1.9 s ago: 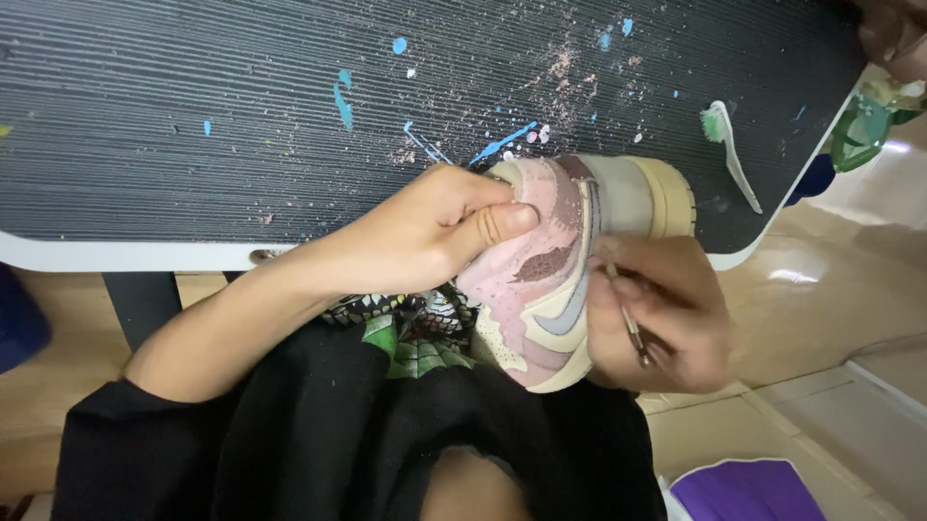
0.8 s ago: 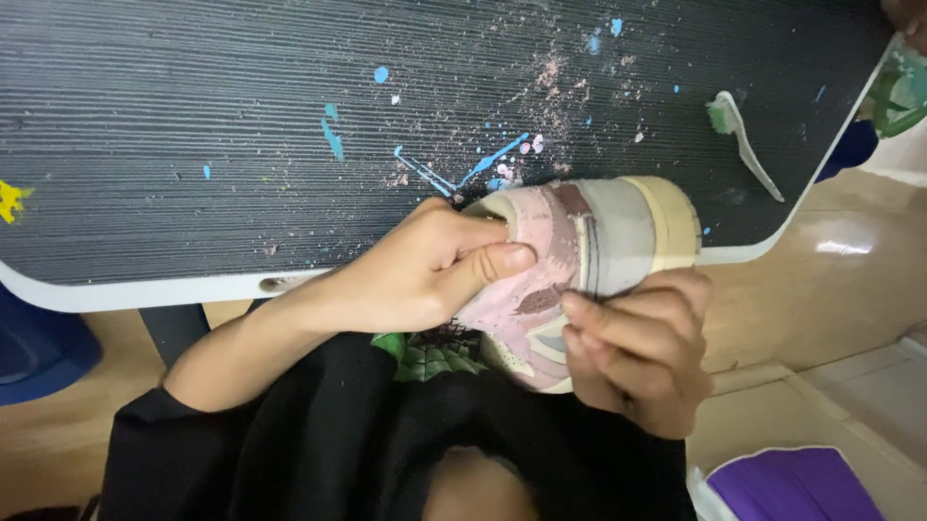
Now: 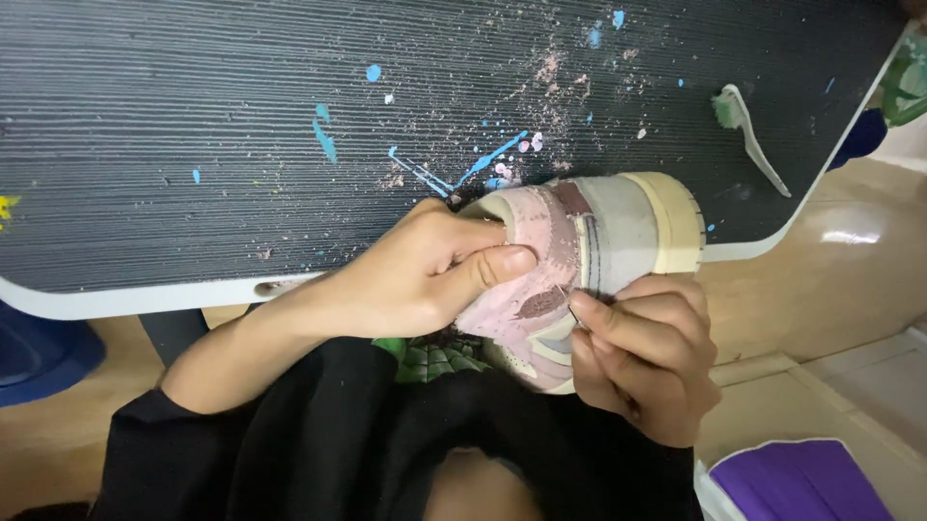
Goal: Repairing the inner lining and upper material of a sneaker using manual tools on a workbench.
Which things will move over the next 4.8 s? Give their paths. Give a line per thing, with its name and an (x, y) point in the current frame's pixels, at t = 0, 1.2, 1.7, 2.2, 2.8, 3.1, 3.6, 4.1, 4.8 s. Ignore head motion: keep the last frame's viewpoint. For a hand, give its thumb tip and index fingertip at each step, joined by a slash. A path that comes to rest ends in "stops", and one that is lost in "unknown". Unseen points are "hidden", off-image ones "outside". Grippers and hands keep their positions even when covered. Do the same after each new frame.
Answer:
thin metal scraping tool: (582, 323) (563, 323) (562, 317) (596, 340) (606, 344) (604, 346) (611, 357) (611, 354) (633, 361)
left hand: (529, 264)/(461, 290) (530, 265)/(463, 290) (528, 264)/(456, 286) (524, 269)/(457, 291) (524, 269)/(462, 295) (525, 266)/(461, 291) (528, 270)/(467, 293) (527, 276)/(467, 297) (530, 287)/(481, 302)
right hand: (580, 337)/(590, 341) (573, 343)/(585, 345) (572, 339)/(585, 351) (600, 340)/(607, 351) (601, 330)/(606, 349) (599, 341)/(611, 349) (601, 342)/(608, 344) (599, 338)/(605, 329) (622, 331)/(624, 340)

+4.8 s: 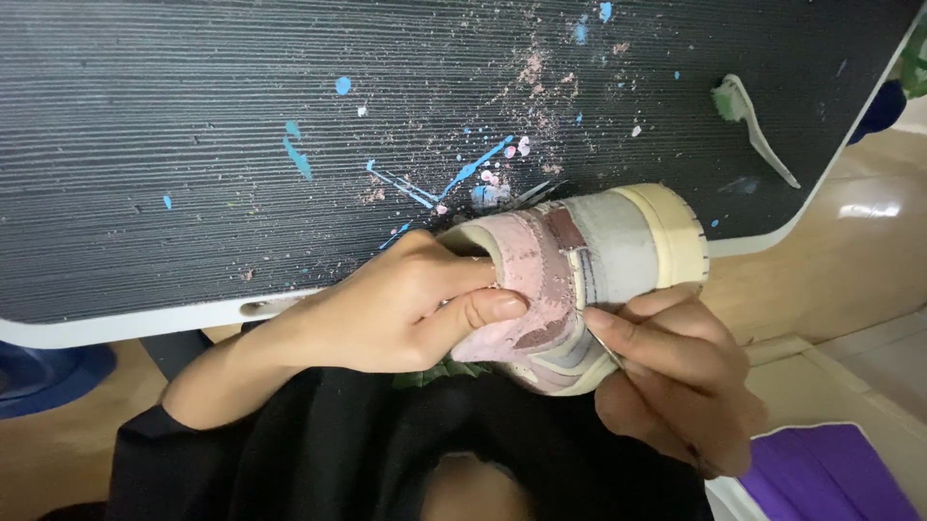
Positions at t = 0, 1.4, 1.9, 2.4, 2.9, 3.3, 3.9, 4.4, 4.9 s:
pink, grey and cream sneaker: (577, 279) (578, 277) (578, 278) (581, 287) (592, 313) (595, 305) (599, 300) (594, 301) (588, 300)
thin metal scraping tool: (629, 373) (622, 366) (622, 379) (655, 396) (780, 451) (836, 372) (675, 169) stops
white toothbrush with green bristles: (756, 132) (756, 132) (756, 132) (756, 132) (756, 132) (756, 132) (770, 131) (745, 190) (683, 343)
left hand: (514, 311)/(466, 323) (518, 304)/(463, 320) (518, 294)/(465, 313) (486, 280)/(483, 267) (424, 322)/(418, 210) (559, 360)/(507, 345) (559, 347)/(512, 343) (554, 345)/(541, 323) (550, 345)/(548, 320)
right hand: (613, 351)/(616, 359) (626, 334)/(613, 334) (621, 366)/(605, 365) (640, 356)/(630, 363) (751, 437)/(697, 364) (820, 288)/(807, 280) (790, 132)/(791, 153) (762, 197)/(820, 265) (702, 389)/(671, 273)

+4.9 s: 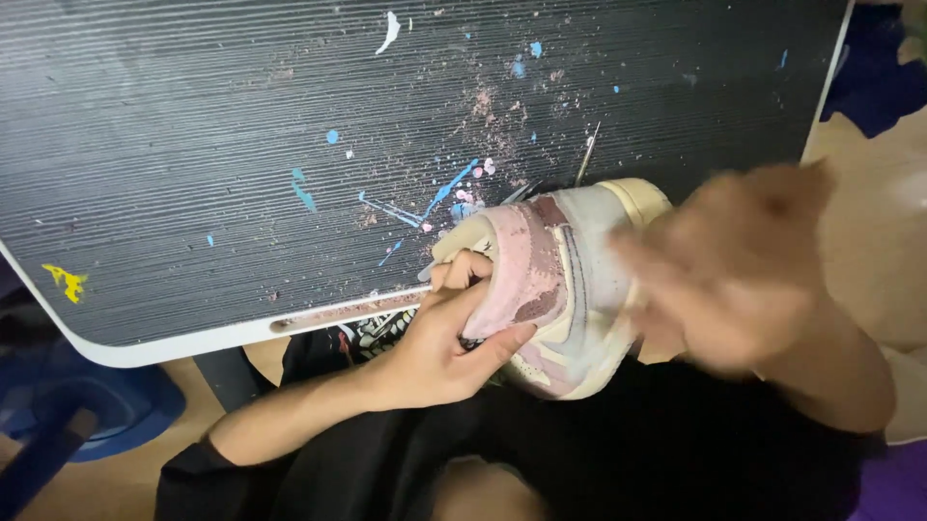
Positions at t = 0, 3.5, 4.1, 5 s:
pink, grey and cream sneaker: (559, 285) (559, 273) (570, 280) (500, 371)
white toothbrush with green bristles: (626, 304) (597, 275) (757, 70) (711, 84)
left hand: (528, 329)/(526, 307) (526, 341)/(512, 306) (543, 344)/(523, 308) (451, 422)/(432, 408)
right hand: (633, 336)/(608, 244) (626, 278)/(630, 270) (807, 45)/(814, 33) (651, 181)/(664, 188)

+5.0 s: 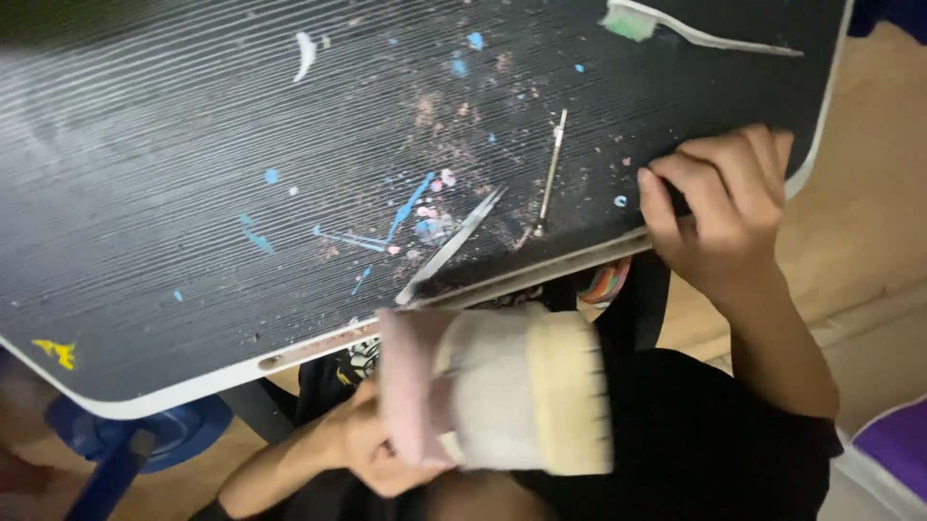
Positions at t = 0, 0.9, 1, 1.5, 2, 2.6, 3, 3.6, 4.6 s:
pink, grey and cream sneaker: (495, 388) (534, 325) (535, 325) (538, 318) (543, 304) stops
thin metal scraping tool: (552, 172) (774, 221) (744, 247) (547, 412) (532, 395) (522, 383) (543, 382) (523, 360) (532, 371)
left hand: (448, 447)/(428, 432) (528, 401)/(506, 385) (544, 406)/(540, 356) (536, 371)/(511, 381) (533, 367)/(515, 357) (538, 364)/(516, 362) (539, 361)/(526, 356) (538, 356)/(523, 349) (532, 359)/(512, 354)
right hand: (639, 167)/(656, 173) (795, 225)/(774, 249) (772, 411)/(712, 368) (568, 409)/(596, 425) (565, 381)/(564, 398) (550, 412)/(555, 402) (558, 398)/(579, 408) (554, 389)/(560, 379) (563, 400)/(571, 388)

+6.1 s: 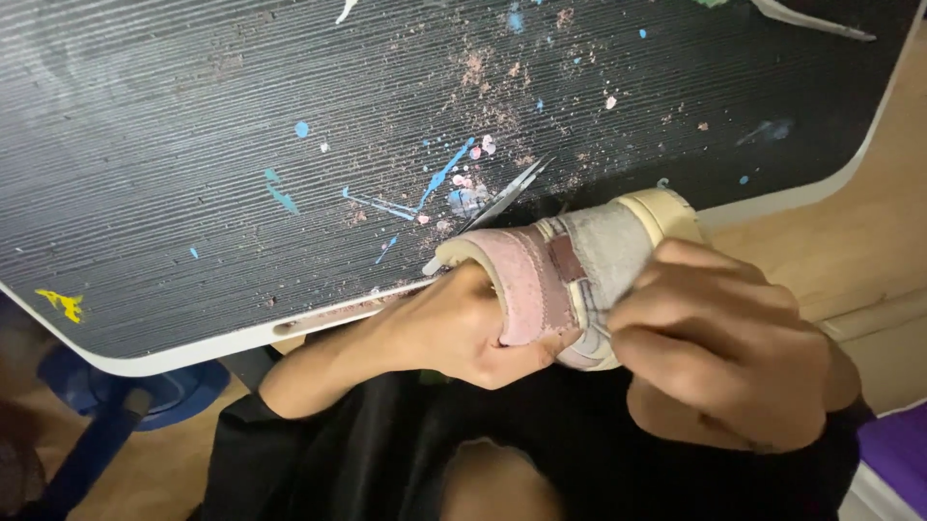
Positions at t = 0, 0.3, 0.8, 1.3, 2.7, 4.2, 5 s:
thin metal scraping tool: (604, 333) (599, 325) (602, 329) (605, 333) (581, 352) (575, 361) (575, 360)
left hand: (562, 335)/(543, 328) (562, 336)/(543, 325) (562, 337)/(547, 328) (557, 339)/(540, 329) (549, 338)/(524, 332) (552, 345)/(542, 328) (551, 342)/(541, 330)
right hand: (610, 370)/(619, 359) (608, 360)/(618, 351) (612, 367)/(627, 366) (603, 352)/(608, 350) (588, 378)/(604, 371) (583, 375)/(598, 382) (578, 388)/(592, 388)

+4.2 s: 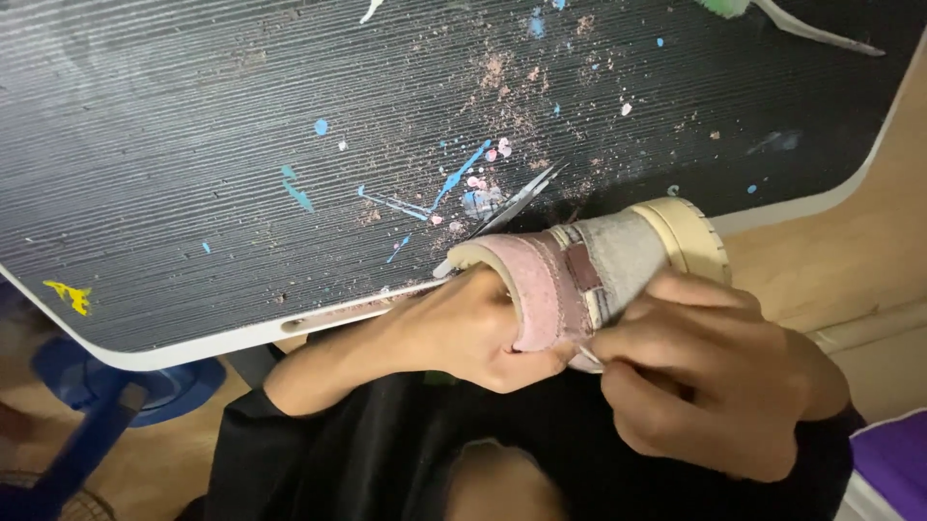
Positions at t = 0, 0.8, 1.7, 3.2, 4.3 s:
thin metal scraping tool: (595, 360) (593, 359) (606, 346) hidden (629, 360)
right hand: (604, 374)/(618, 381) (597, 387)/(609, 388) (609, 362)/(627, 370) (620, 380)/(647, 382) (641, 382)/(654, 378)

